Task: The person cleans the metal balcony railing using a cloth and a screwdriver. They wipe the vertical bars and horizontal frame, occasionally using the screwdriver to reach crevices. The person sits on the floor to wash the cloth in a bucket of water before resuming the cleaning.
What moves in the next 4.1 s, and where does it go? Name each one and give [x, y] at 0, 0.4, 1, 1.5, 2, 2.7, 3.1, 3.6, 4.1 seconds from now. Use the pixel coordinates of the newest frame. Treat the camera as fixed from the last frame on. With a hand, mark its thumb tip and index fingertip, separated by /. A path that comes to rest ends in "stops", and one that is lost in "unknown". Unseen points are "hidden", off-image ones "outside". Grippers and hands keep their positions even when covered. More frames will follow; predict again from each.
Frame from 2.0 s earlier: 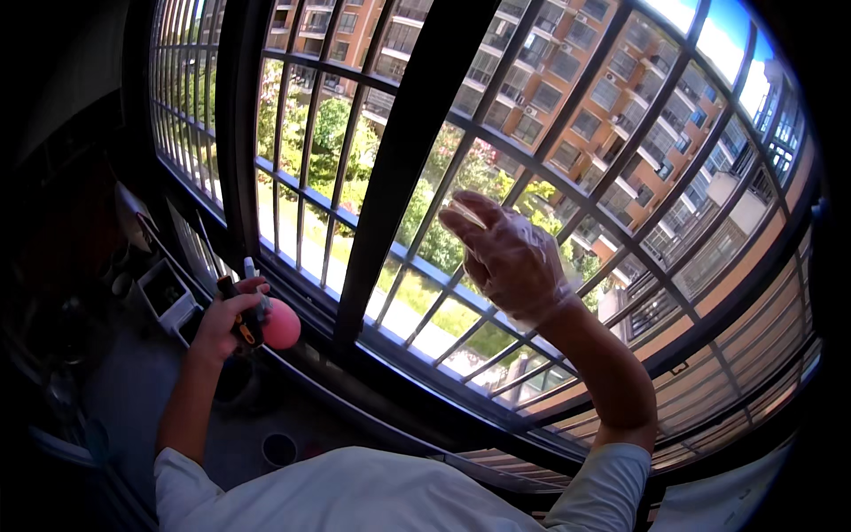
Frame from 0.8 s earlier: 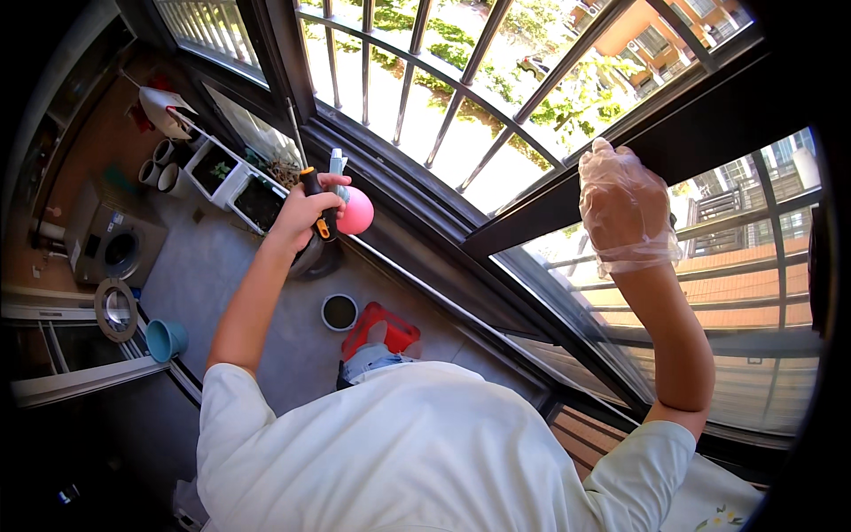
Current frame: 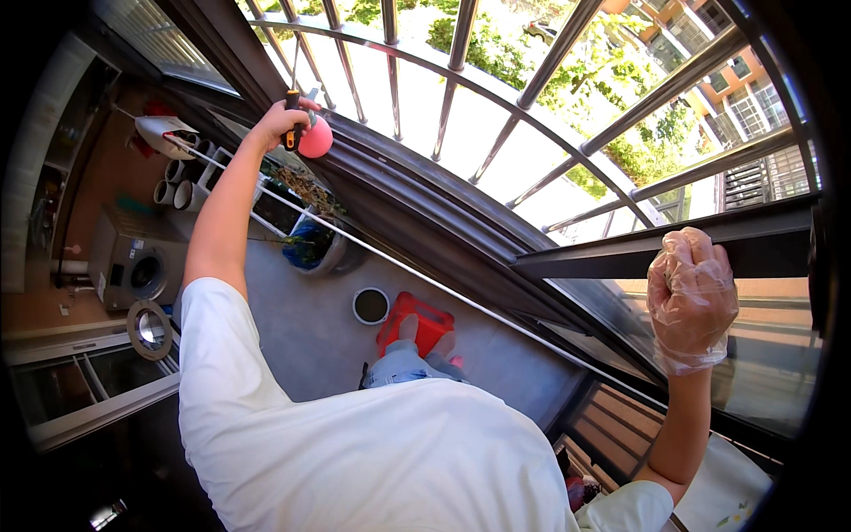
black and orange screwdriver: [293, 97] [290, 94] [278, 100] [465, 186] [608, 239] [665, 283] [693, 307] stops
grey cloth: hidden hidden hidden hidden hidden [666, 433] [779, 433] hidden hidden
black-framed sliding window panel: [731, 326] [735, 325] [735, 325] [735, 325] [784, 410] hidden hidden hidden hidden
left hand: [307, 118]/[316, 110] [296, 113]/[301, 106] [286, 116]/[290, 106] [498, 215]/[508, 203] [623, 274]/[609, 265] [671, 317]/[671, 300] [694, 335]/[692, 318] [693, 330]/[691, 312] [694, 328]/[702, 302]
right hand: [672, 261]/[672, 235] [667, 258]/[669, 239] [667, 254]/[669, 234] [661, 251]/[666, 250] [667, 283]/[680, 278] [683, 424]/[677, 409] unknown

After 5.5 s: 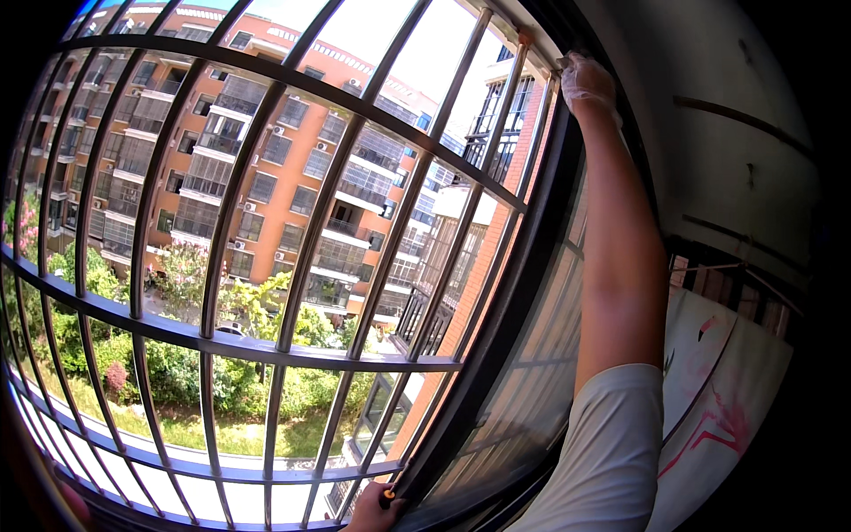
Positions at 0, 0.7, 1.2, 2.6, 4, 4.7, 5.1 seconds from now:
black and orange screwdriver: [388, 495] [380, 484] [515, 295] [513, 386] [595, 86] [594, 91] [604, 108]
grey cloth: [569, 61] [518, 275] [518, 304] [522, 316] [592, 54] [597, 60] [616, 90]
left hand: [401, 499]/[391, 493] [394, 494]/[385, 482] [552, 326]/[537, 302] [529, 278]/[522, 265] [469, 384]/[456, 357] stops
right hand: [570, 61]/[571, 56] [509, 301]/[512, 281] [509, 315]/[512, 300] [504, 418]/[520, 390] [587, 89]/[598, 87] [587, 103]/[594, 99] [597, 121]/[604, 120]

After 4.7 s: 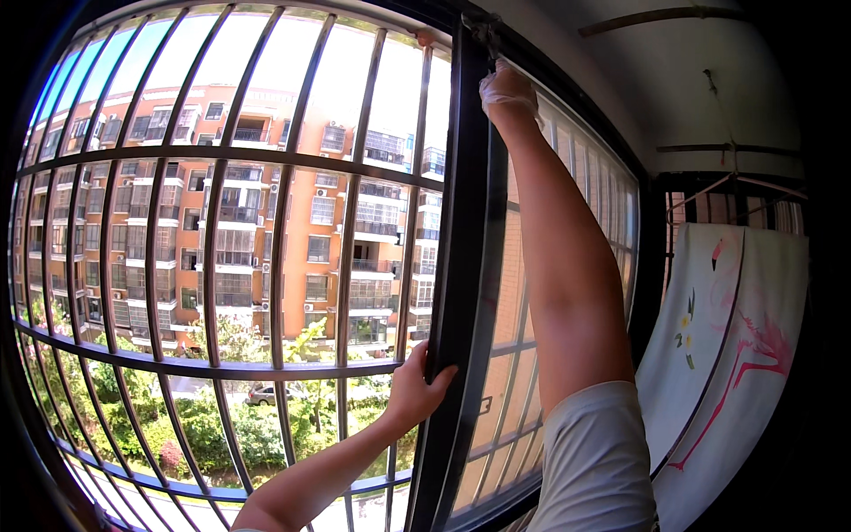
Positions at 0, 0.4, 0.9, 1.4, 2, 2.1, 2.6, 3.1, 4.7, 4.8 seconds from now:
black and orange screwdriver: [493, 61] [515, 73] [494, 68] [492, 52] [484, 97] [483, 100] [439, 225] [400, 464] outside outside
grey cloth: [484, 32] [520, 51] [496, 42] [470, 22] [446, 82] [442, 98] [414, 212] [332, 463] outside outside
left hand: [452, 368]/[436, 345] [452, 369]/[436, 348] [450, 370]/[434, 348] [455, 370]/[435, 347] [457, 367]/[440, 343] [459, 367]/[441, 343] [339, 320]/[338, 303] [334, 425]/[343, 409] outside outside
right hand: [490, 75]/[498, 68] [512, 87]/[521, 84] [488, 72]/[502, 60] [479, 60]/[490, 46] [483, 112]/[486, 90] [483, 118]/[487, 98] [431, 260]/[448, 232] [406, 501]/[406, 465] outside outside

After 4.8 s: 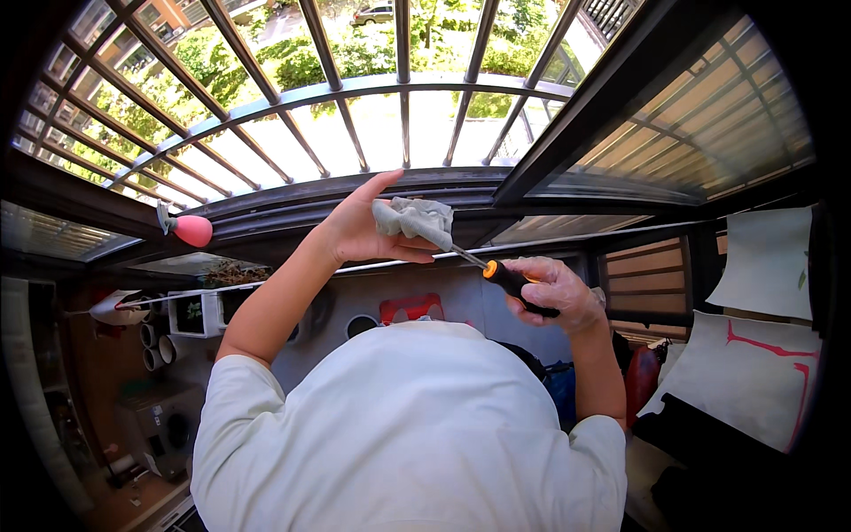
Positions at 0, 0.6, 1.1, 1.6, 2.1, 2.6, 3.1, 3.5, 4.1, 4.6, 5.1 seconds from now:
black and orange screwdriver: [491, 269] [473, 281] [504, 253] [473, 248] [465, 263] [472, 253] [450, 230] [453, 245] [477, 259] [495, 269] [491, 266]
grey cloth: [415, 221] [408, 194] [389, 176] [386, 149] [392, 266] [404, 252] [404, 228] [392, 261] [403, 262] [418, 257] [404, 256]
left hand: [396, 177]/[434, 212] [400, 213]/[405, 163] [385, 197]/[385, 152] [372, 184]/[390, 145] [375, 295]/[414, 278] [374, 288]/[397, 282] [387, 239]/[393, 208] [404, 255]/[400, 245] [394, 230]/[418, 235] [388, 277]/[398, 285] [382, 229]/[409, 237]
right hand: [525, 293]/[494, 266] [506, 300]/[477, 279] [523, 283]/[507, 254] [498, 268]/[480, 248] [467, 282]/[445, 261] [419, 221]/[466, 262] [428, 239]/[476, 240] [431, 258]/[481, 254] [415, 277]/[472, 296] [446, 228]/[479, 255] [423, 271]/[453, 281]

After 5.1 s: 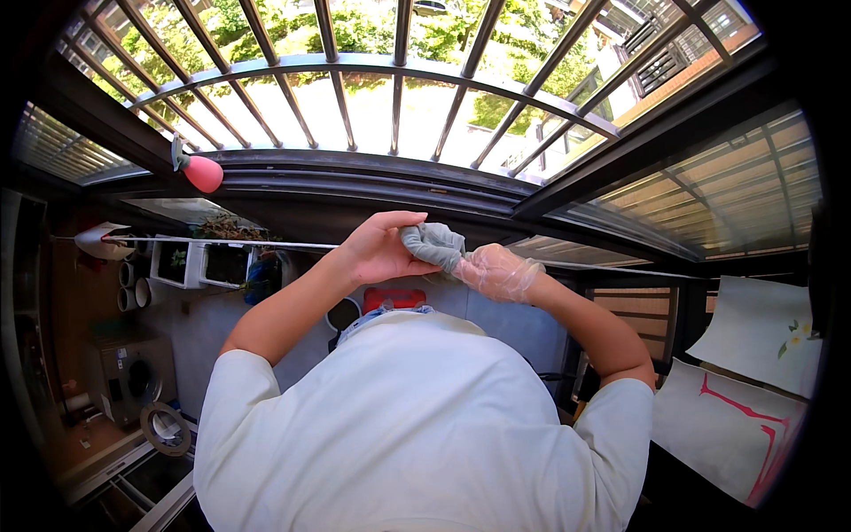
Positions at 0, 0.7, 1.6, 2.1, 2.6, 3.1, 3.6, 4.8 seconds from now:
black and orange screwdriver: [513, 274] [506, 270] hidden hidden hidden hidden hidden [635, 195]
grey cloth: [435, 245] [451, 218] [428, 245] [442, 217] [428, 195] [425, 199] [439, 204] [679, 132]
left hand: [422, 213]/[444, 228] [410, 244]/[426, 259] [427, 221]/[438, 199] [422, 228]/[432, 227] [414, 219]/[408, 195] [392, 186]/[399, 183] [389, 189]/[410, 168] [598, 126]/[597, 116]
right hand: [451, 264]/[474, 281] [473, 265]/[478, 263] [455, 268]/[474, 281] [452, 240]/[452, 245] [445, 219]/[451, 238] [451, 224]/[459, 241] [452, 229]/[459, 241] [605, 225]/[611, 186]

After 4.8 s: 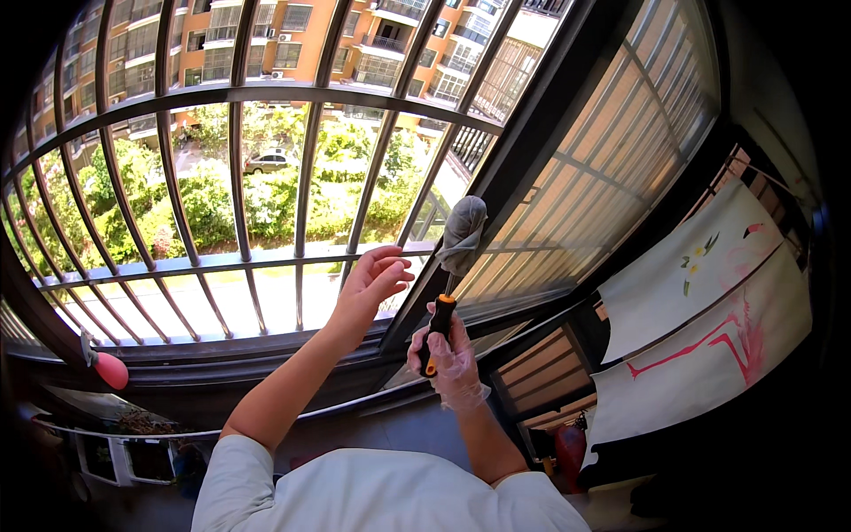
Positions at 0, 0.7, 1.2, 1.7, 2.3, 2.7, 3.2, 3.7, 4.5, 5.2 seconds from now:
black and orange screwdriver: [445, 302] [420, 267] [455, 207] [491, 211] [543, 89] [571, 2] outside outside hidden hidden
grey cloth: [463, 234] [466, 190] [478, 159] [525, 129] [573, 17] outside outside outside hidden hidden
left hand: [397, 267]/[399, 255] [469, 204]/[470, 182] [453, 168]/[453, 163] [531, 143]/[513, 115] [572, 37]/[564, 33] outside [300, 102]/[290, 73] [324, 95]/[294, 66] [335, 109]/[301, 79] [325, 110]/[295, 78]
right hand: [429, 337]/[427, 305] [412, 263]/[411, 259] [442, 225]/[437, 221] [469, 219]/[481, 200] [525, 71]/[548, 60] [554, 0]/[576, 4] outside outside unknown

